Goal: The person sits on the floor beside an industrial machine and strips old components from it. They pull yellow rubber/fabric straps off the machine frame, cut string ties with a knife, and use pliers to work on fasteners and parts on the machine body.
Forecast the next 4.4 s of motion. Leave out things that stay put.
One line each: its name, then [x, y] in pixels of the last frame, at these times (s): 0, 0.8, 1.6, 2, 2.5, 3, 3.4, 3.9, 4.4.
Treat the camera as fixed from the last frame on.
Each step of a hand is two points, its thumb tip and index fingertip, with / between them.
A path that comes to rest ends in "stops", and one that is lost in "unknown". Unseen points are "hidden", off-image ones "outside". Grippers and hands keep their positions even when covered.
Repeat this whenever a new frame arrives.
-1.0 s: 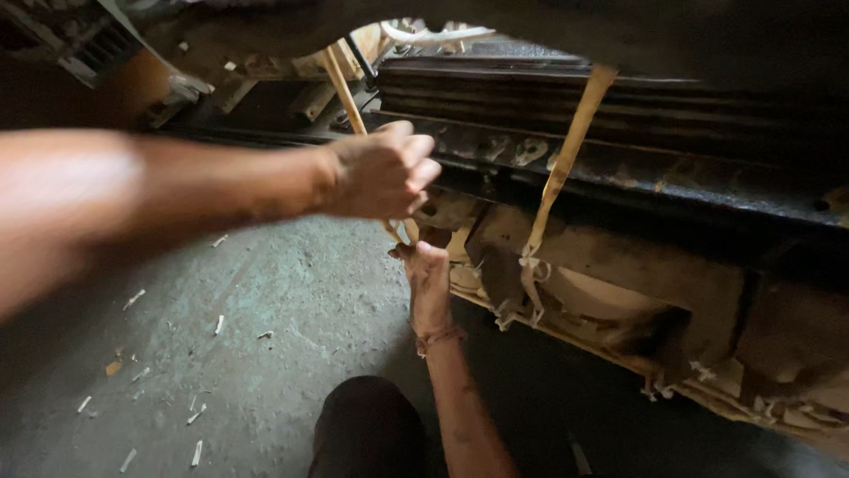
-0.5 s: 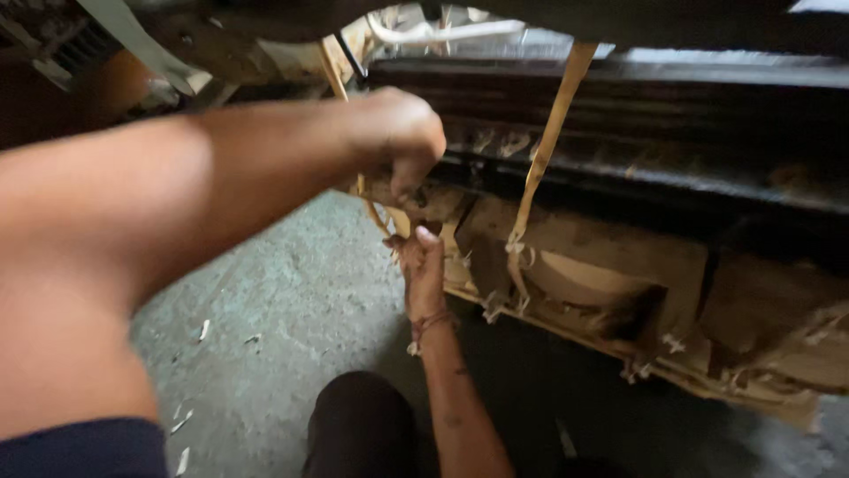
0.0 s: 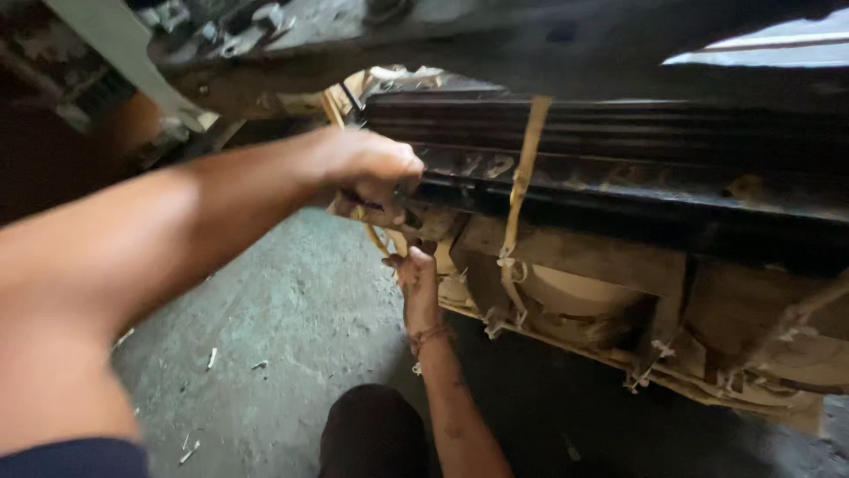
green-handled pliers: [391, 207] [376, 202] [398, 206] [409, 230] [408, 215] [405, 213] [388, 212] [476, 303] [534, 430]
left hand: [386, 218]/[379, 204] [391, 217]/[384, 218] [401, 215]/[397, 209] [370, 205]/[367, 199] [398, 227]/[396, 212] [391, 218]/[387, 202] [383, 235]/[359, 235] [435, 255]/[452, 255] [447, 239]/[467, 243]
right hand: [419, 237]/[395, 238] [418, 238]/[400, 252] [422, 243]/[398, 221] [417, 253]/[393, 239] [418, 248]/[400, 245] [422, 239]/[406, 258] [439, 253]/[421, 235] [533, 300]/[517, 287] [549, 373]/[542, 371]

